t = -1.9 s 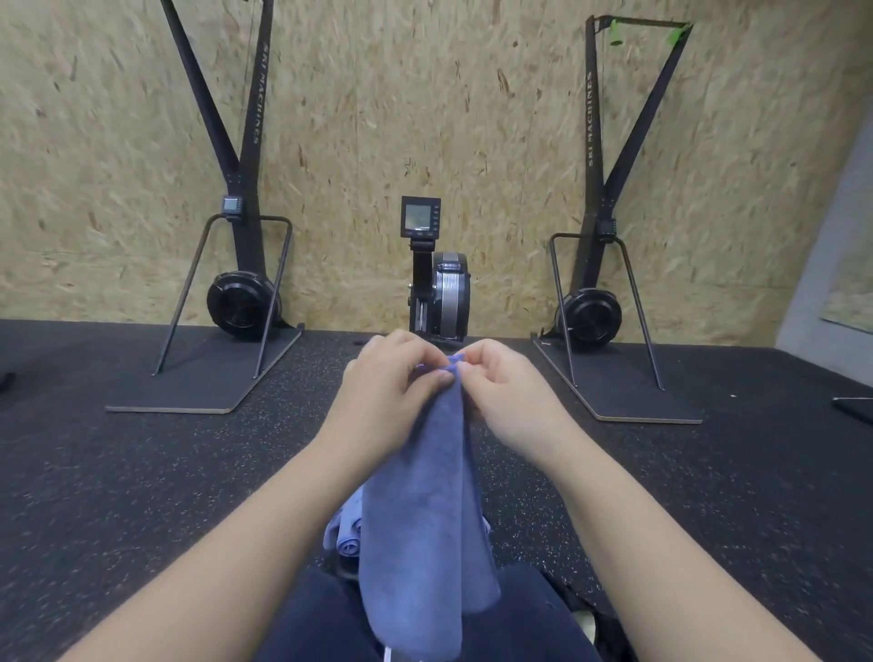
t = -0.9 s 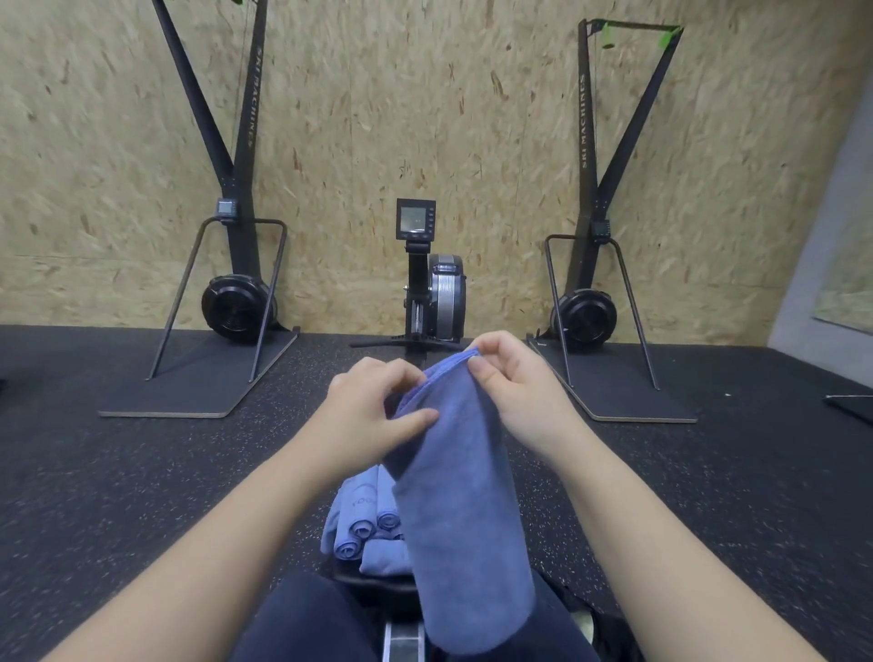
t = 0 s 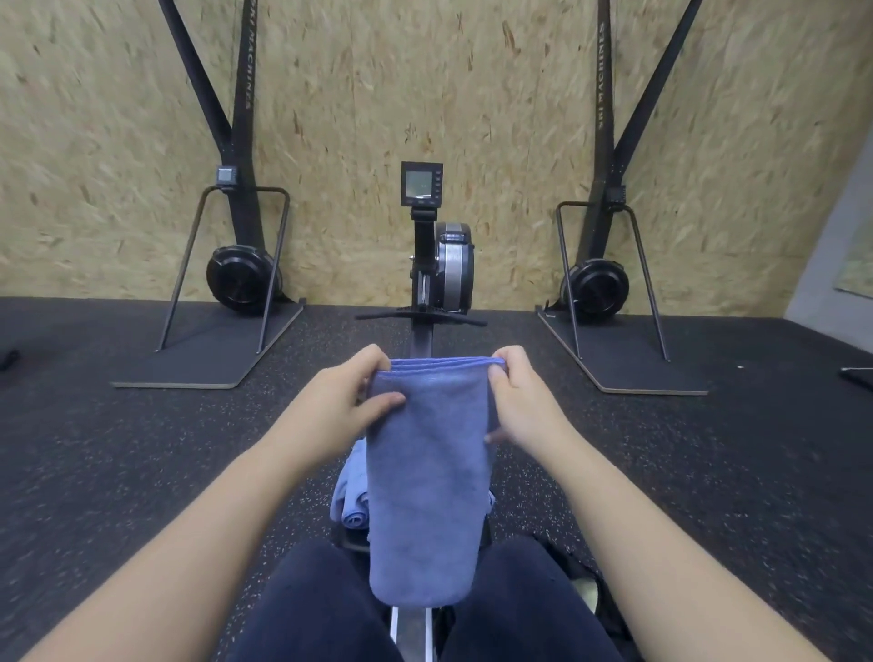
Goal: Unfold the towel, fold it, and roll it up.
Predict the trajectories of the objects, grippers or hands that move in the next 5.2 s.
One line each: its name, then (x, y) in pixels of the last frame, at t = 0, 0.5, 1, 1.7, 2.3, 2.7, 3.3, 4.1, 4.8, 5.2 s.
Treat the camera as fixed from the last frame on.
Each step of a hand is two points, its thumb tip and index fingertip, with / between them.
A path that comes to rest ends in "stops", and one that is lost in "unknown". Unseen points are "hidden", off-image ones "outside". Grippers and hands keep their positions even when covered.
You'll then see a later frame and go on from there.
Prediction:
blue microfiber towel: (430, 478) (419, 462) (408, 463) (393, 419) (393, 424) (396, 448) (396, 453) (398, 467) stops
left hand: (402, 394)/(381, 387) (375, 408)/(388, 401) (370, 430)/(384, 414) (363, 388)/(370, 374) (368, 378)/(371, 374) (362, 398)/(370, 391) (396, 472)/(388, 461) (382, 525)/(391, 484) (388, 507)/(388, 491) unknown
right hand: (495, 359)/(487, 365) (456, 406)/(457, 393) (445, 427)/(440, 425) (426, 392)/(415, 385) (422, 387)/(419, 391) (420, 406)/(417, 408) (404, 490)/(402, 483) (411, 521)/(409, 496) (405, 519)/(408, 495) (400, 520)/(403, 498)

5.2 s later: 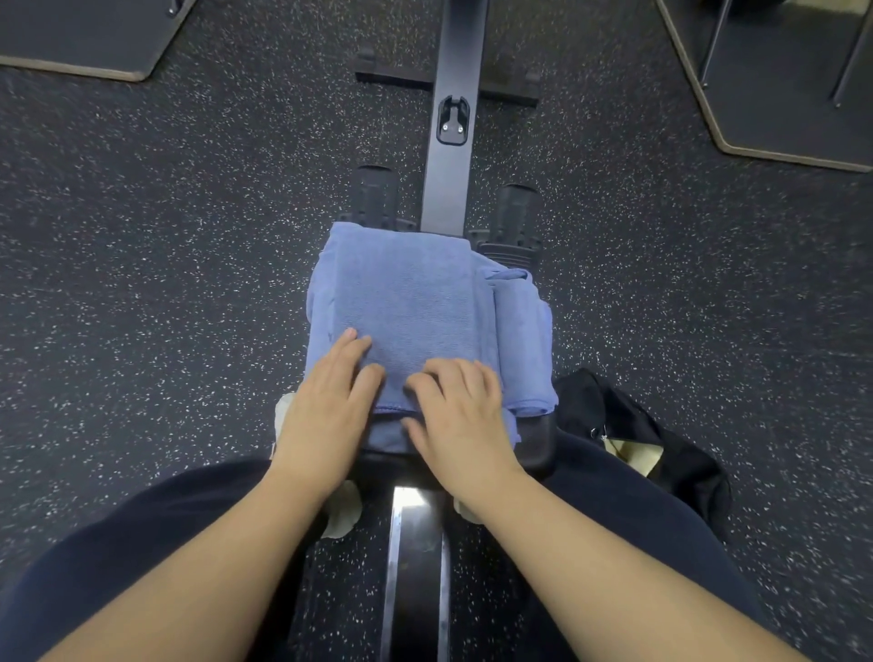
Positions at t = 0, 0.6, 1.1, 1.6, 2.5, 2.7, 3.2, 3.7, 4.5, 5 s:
right hand: (409, 422)/(417, 387) (446, 395)/(432, 384) (476, 393)/(464, 380) (453, 360)/(460, 356) (446, 370)/(448, 367) (448, 374)/(448, 360) (455, 353)/(459, 356) (461, 344)/(467, 349) (464, 347)/(446, 338) (444, 352)/(444, 329)

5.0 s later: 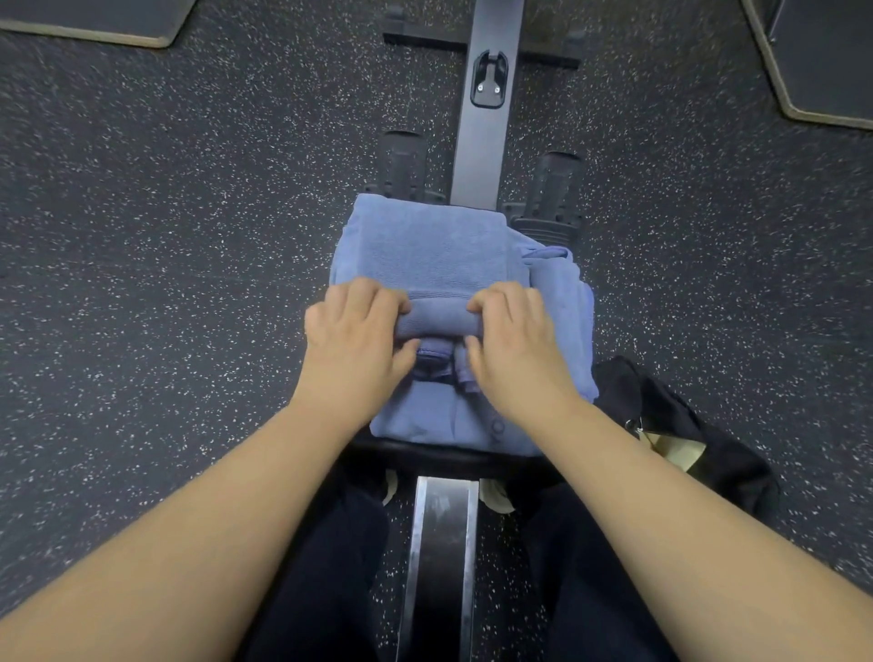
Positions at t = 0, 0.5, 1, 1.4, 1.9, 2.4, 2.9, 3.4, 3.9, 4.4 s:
blue microfiber towel: (434, 284) (433, 273) (431, 284) (428, 307) (434, 299) (433, 293) (434, 285) (434, 278) (435, 276) (435, 283)
left hand: (411, 340)/(395, 313) (395, 300)/(398, 284) (394, 321)/(386, 295) (388, 349)/(382, 329) (384, 315)/(395, 323) (403, 332)/(398, 303) (394, 315)/(394, 290) (397, 323)/(402, 279) (384, 312)/(401, 269) (369, 323)/(400, 282)
right hand: (475, 337)/(476, 311) (468, 310)/(470, 290) (479, 328)/(481, 301) (479, 357)/(481, 334) (483, 320)/(482, 322) (481, 334)/(466, 328) (477, 323)/(464, 296) (475, 304)/(464, 280) (479, 317)/(469, 283) (491, 329)/(475, 295)

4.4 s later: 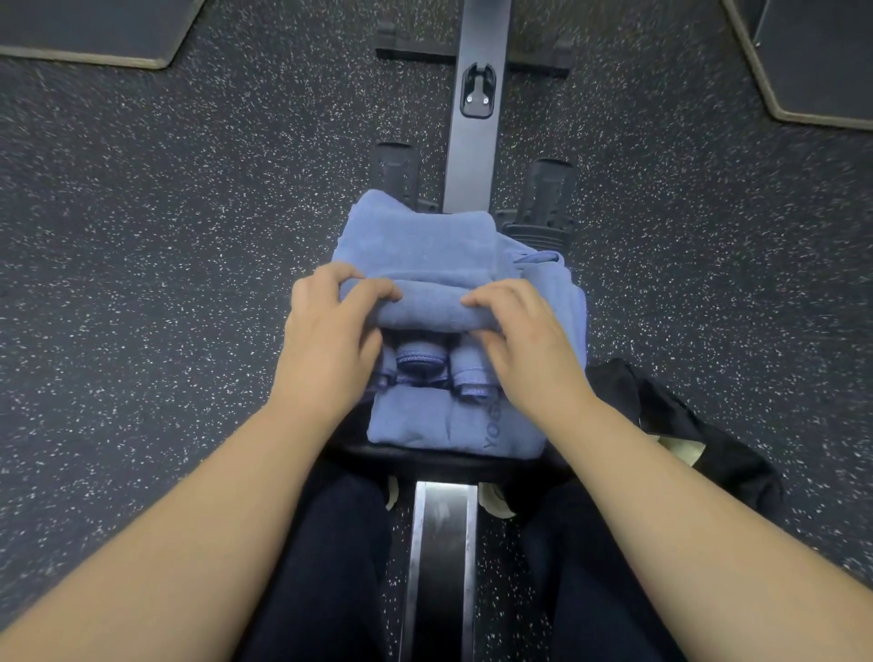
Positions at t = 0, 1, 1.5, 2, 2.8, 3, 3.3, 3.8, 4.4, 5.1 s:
blue microfiber towel: (427, 289) (429, 319) (431, 318) (434, 307) (432, 291) (435, 287) (433, 284) (430, 294) (427, 325) (431, 304)
left hand: (363, 330)/(392, 289) (366, 352)/(387, 314) (395, 377)/(408, 336) (387, 340)/(407, 310) (396, 297)/(405, 283) (419, 316)/(404, 278) (394, 308)/(407, 264) (367, 328)/(403, 262) (378, 361)/(391, 308) (384, 342)/(407, 290)
right hand: (483, 333)/(466, 300) (482, 332)/(482, 314) (482, 313)/(485, 307) (466, 344)/(458, 325) (474, 306)/(454, 280) (472, 294)/(467, 270) (455, 313)/(465, 276) (476, 322)/(461, 284) (470, 338)/(459, 309) (475, 307)/(458, 291)

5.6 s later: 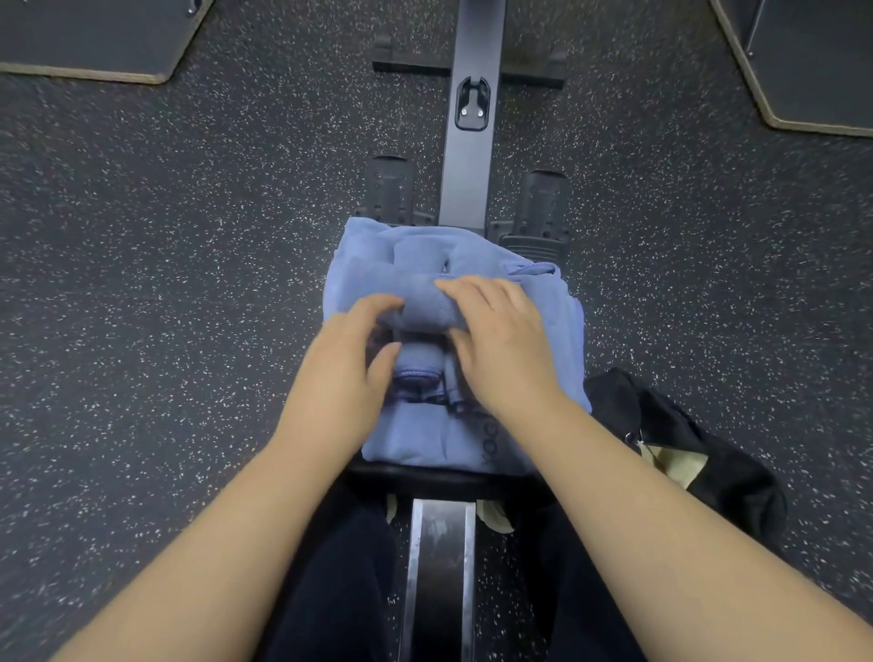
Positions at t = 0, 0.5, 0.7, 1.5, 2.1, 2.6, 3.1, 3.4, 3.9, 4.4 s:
blue microfiber towel: (423, 300) (450, 292) (474, 315) (474, 325) (476, 340) stops
rolled blue towel: (555, 338) (555, 338) (555, 338) (563, 330) (531, 326) (532, 331) (529, 334) (539, 355) stops
crumpled blue towel: (443, 239) (443, 239) (443, 239) (443, 239) (443, 239) (443, 239) (443, 239) (443, 239) (443, 239) (430, 223)
left hand: (395, 343)/(406, 298) (463, 322)/(467, 252) (517, 357)/(501, 263) (471, 350)/(472, 318) (502, 370)/(493, 312) (487, 341)/(489, 306) (471, 302)/(478, 283) (441, 265)/(444, 238) (424, 252)/(413, 213) (432, 250)/(415, 208)
right hand: (455, 330)/(440, 284) (477, 334)/(478, 286) (508, 351)/(501, 308) (569, 325)/(566, 304) (524, 316)/(527, 299) (535, 311)/(542, 304) (519, 305)/(536, 288) (527, 233)/(533, 209) (472, 246)/(453, 212) (475, 275)/(441, 244)

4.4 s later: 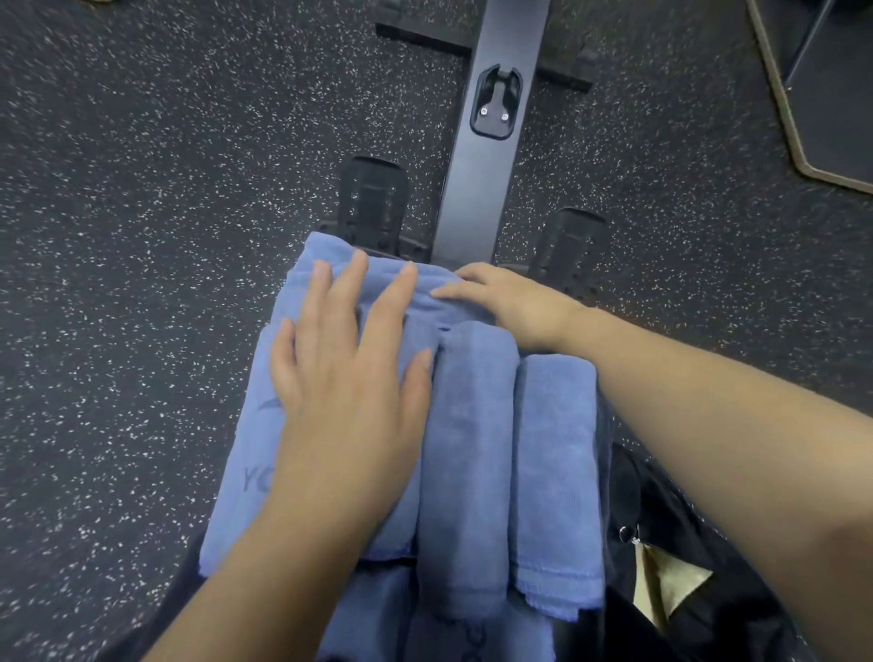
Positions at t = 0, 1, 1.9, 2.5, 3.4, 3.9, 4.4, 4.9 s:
crumpled blue towel: (420, 293) (402, 283) (440, 244) (470, 36) hidden hidden hidden outside
left hand: (418, 345)/(401, 267) (422, 346)/(414, 273) (423, 350)/(426, 284) (316, 342)/(300, 219) unknown
right hand: (472, 334)/(433, 286) (482, 313)/(437, 281) (487, 215)/(444, 185) outside unknown

